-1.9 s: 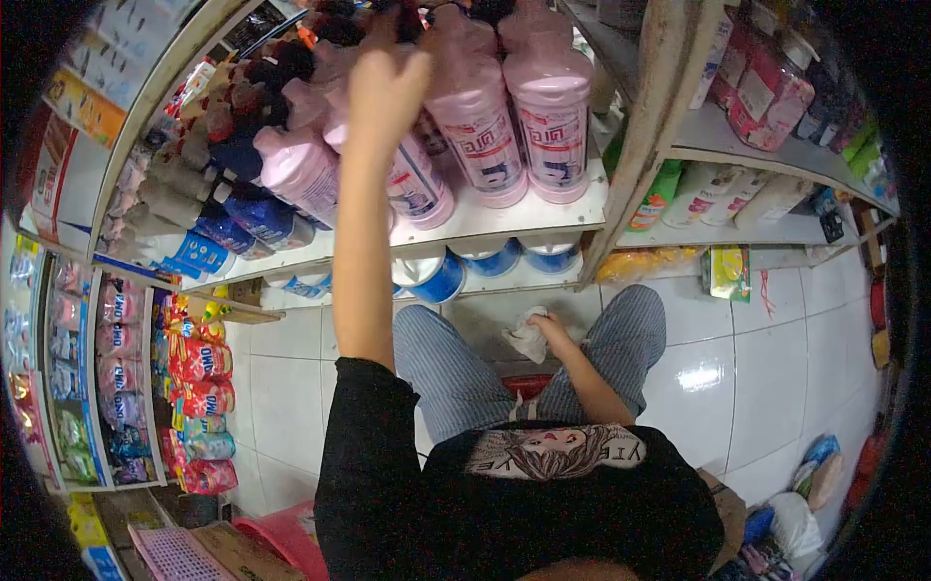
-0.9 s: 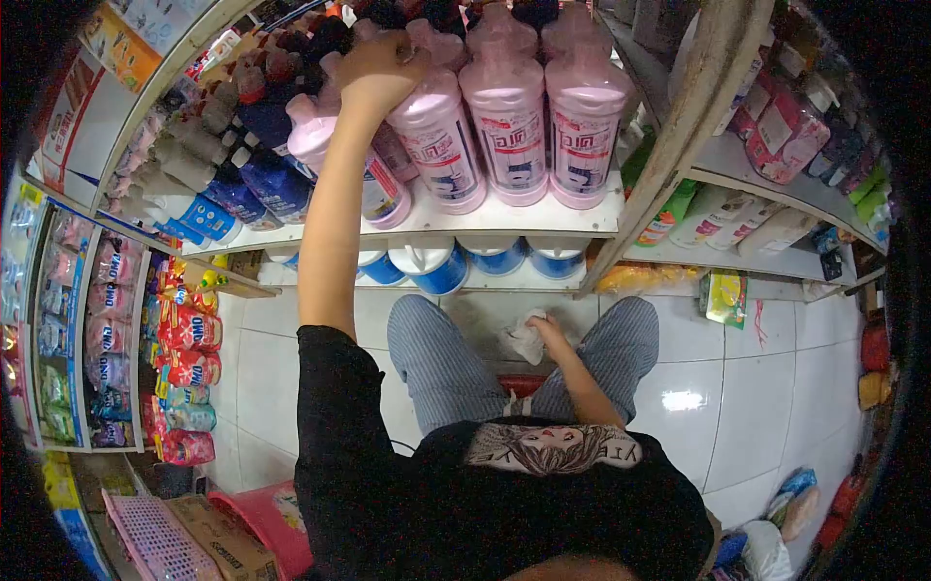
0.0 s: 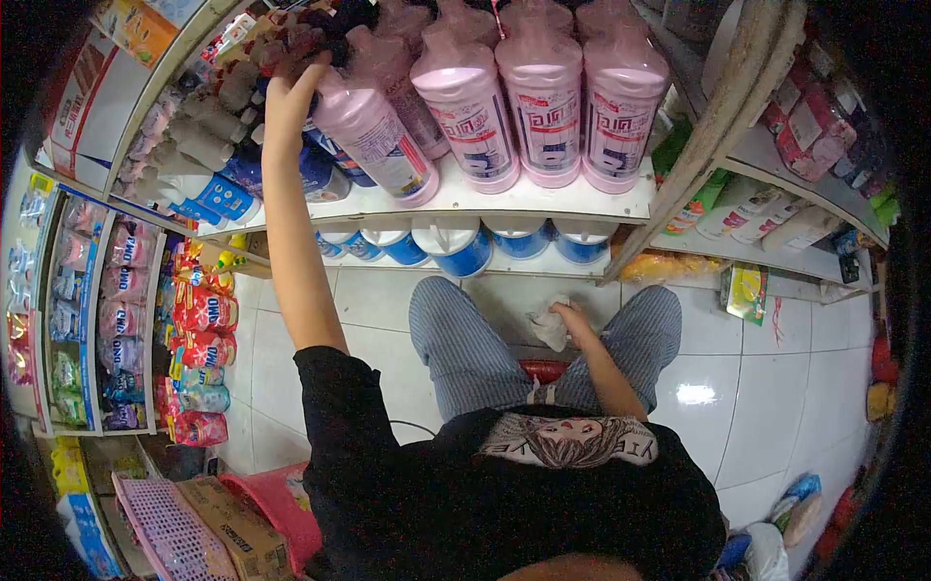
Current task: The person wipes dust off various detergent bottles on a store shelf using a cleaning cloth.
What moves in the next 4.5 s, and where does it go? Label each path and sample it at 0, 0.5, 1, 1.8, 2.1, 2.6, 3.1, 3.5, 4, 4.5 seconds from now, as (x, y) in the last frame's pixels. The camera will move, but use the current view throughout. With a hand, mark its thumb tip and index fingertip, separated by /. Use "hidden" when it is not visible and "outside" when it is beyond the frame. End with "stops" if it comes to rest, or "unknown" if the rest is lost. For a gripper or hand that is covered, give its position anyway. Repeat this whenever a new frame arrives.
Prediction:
grey-white cleaning cloth: (548, 324) (548, 325) (550, 324) (547, 324) (546, 327) (550, 329) (541, 329) (543, 331) (543, 328) (564, 228)
pink detergent bottle: (372, 135) (380, 141) (388, 138) (371, 159) (357, 169) (379, 154) (394, 125) (396, 131) (398, 122) (402, 133)
left hand: (322, 60)/(319, 50) (342, 72)/(345, 77) (351, 80)/(337, 71) (289, 126)/(273, 114) (260, 153)/(266, 155) (317, 89)/(296, 101) (377, 51)/(364, 52) (426, 158)/(364, 147) (437, 136)/(371, 139) (500, 226)/(469, 205)
right hand: (552, 307)/(552, 301) (553, 308)/(552, 302) (553, 308)/(553, 303) (552, 309)/(551, 302) (550, 313)/(548, 305) (551, 314)/(553, 306) (541, 316)/(542, 310) (546, 314)/(547, 309) (546, 312)/(549, 306) (565, 261)/(571, 238)

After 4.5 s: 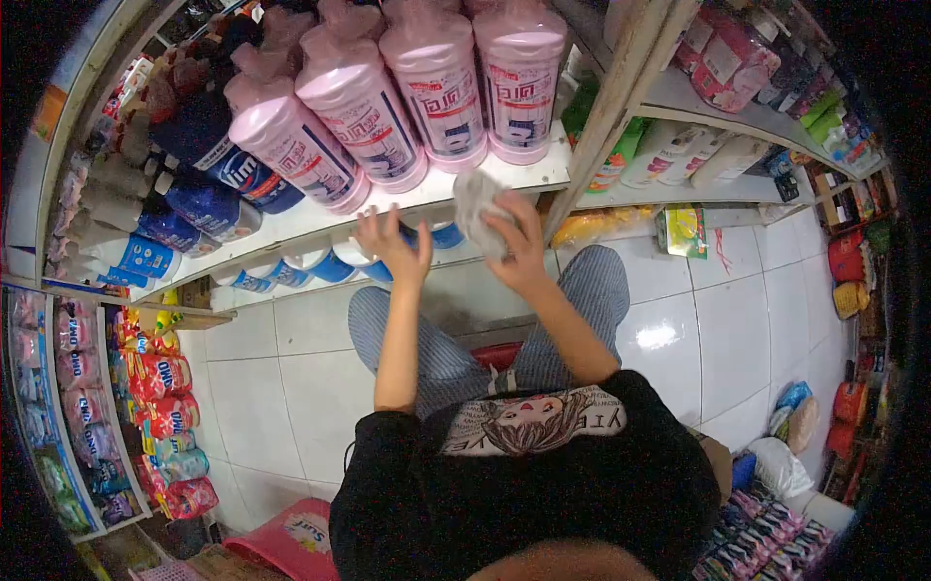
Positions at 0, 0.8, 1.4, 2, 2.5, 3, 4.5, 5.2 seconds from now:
grey-white cleaning cloth: (480, 211) (505, 182) (505, 186) (503, 186) (455, 201) (377, 225) (352, 277) (284, 235)
left hand: (415, 223)/(378, 209) (455, 204)/(451, 186) (452, 220)/(457, 216) (464, 250)/(473, 241) (475, 288)/(473, 297) (485, 297)/(485, 300) (479, 287)/(486, 287) (483, 289)/(489, 286)
right hand: (489, 244)/(490, 220) (502, 197)/(514, 172) (504, 199)/(515, 175) (501, 199)/(514, 174) (456, 218)/(461, 194) (385, 238)/(377, 211) (362, 286)/(351, 268) (277, 251)/(278, 246)

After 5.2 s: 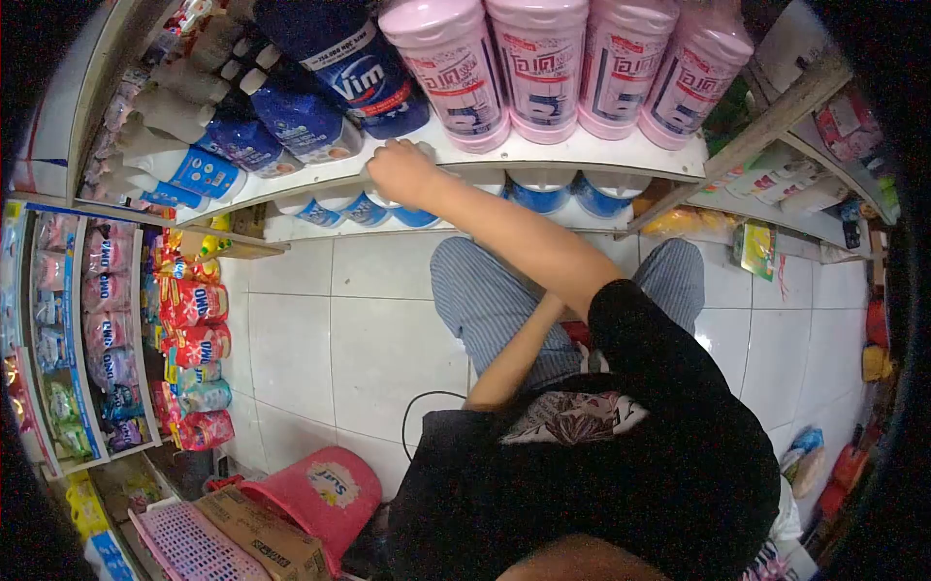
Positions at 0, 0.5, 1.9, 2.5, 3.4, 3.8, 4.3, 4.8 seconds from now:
grey-white cleaning cloth: (396, 163) (498, 254) hidden (732, 173) (787, 121) hidden (738, 160) (803, 241)
left hand: (590, 262)/(593, 260) (585, 259)/(587, 258) (587, 272)/(589, 279) stops
right hand: (385, 179)/(385, 175) (485, 256)/(469, 229) unknown

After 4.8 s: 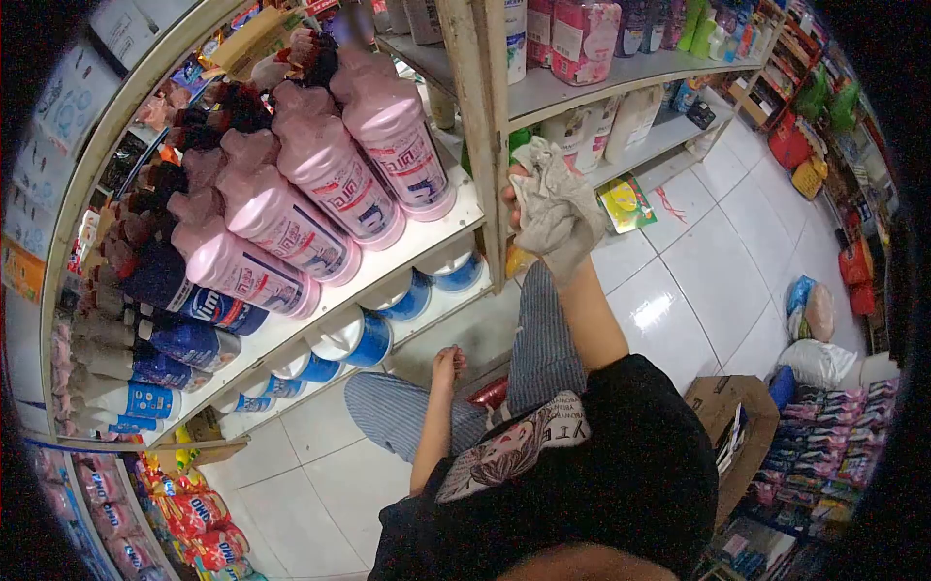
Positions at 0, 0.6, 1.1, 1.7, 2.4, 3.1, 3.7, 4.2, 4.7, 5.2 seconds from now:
grey-white cleaning cloth: (556, 208) outside (504, 114) (510, 167) (511, 232) (462, 111) (491, 187) (481, 192) (438, 7) (461, 98)
right hand: (566, 159)/(530, 158) outside (489, 130)/(507, 107) (494, 179)/(505, 169) (505, 240)/(515, 220) (451, 128)/(470, 102) (476, 196)/(490, 173) (471, 198)/(483, 180) (407, 23)/outside (445, 100)/(466, 85)

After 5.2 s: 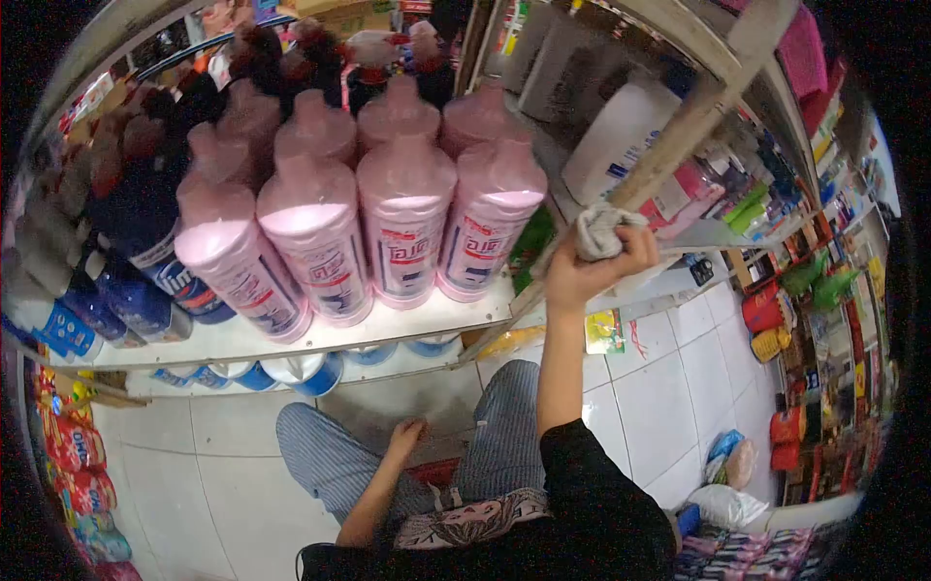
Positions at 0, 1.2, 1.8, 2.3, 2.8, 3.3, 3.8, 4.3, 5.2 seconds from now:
grey-white cleaning cloth: (602, 232) (602, 369) (514, 384) (437, 451) (412, 418) (453, 416) (515, 391) (537, 381) (525, 391)
left hand: (423, 418)/(426, 424) (414, 417)/(416, 423) (479, 425)/(485, 414) (447, 422)/(445, 419) (429, 434)/(415, 437) (405, 426)/(401, 414) (382, 407)/(380, 399) (408, 423)/(395, 415) (397, 441)/(381, 425)
right hand: (581, 220)/(619, 227) (653, 340)/(631, 321) (578, 362)/(538, 335) (454, 467)/(459, 443) (459, 415)/(466, 409) (508, 399)/(507, 403) (552, 338)/(534, 336) (573, 337)/(546, 322) (559, 346)/(539, 341)

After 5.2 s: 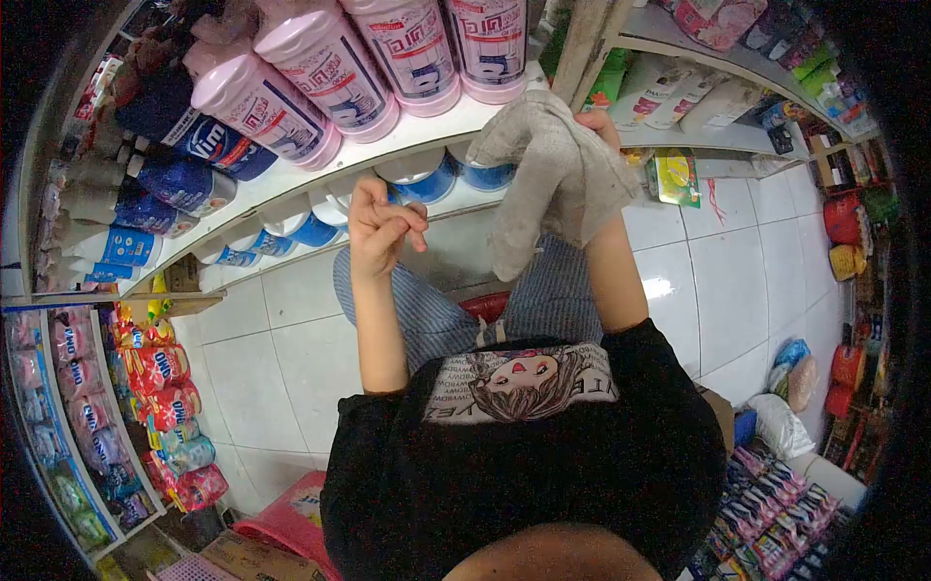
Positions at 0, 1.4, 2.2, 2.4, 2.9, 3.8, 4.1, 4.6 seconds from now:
grey-white cleaning cloth: (548, 171) (409, 208) (382, 235) (405, 222) (475, 203) (439, 210) (455, 203) (467, 182)
left hand: (397, 222)/(381, 207) (352, 176)/(385, 152) (278, 223)/(292, 190) (283, 232)/(294, 203) (434, 225)/(419, 226) (347, 242)/(336, 230) (360, 249)/(351, 225) (338, 225)/(336, 216)
right hand: (581, 118)/(556, 111) (480, 261)/(463, 234) (454, 214)/(435, 220) (498, 172)/(465, 182) (510, 111)/(460, 128) (587, 134)/(579, 125) (602, 143)/(591, 134) (600, 145)/(587, 126)

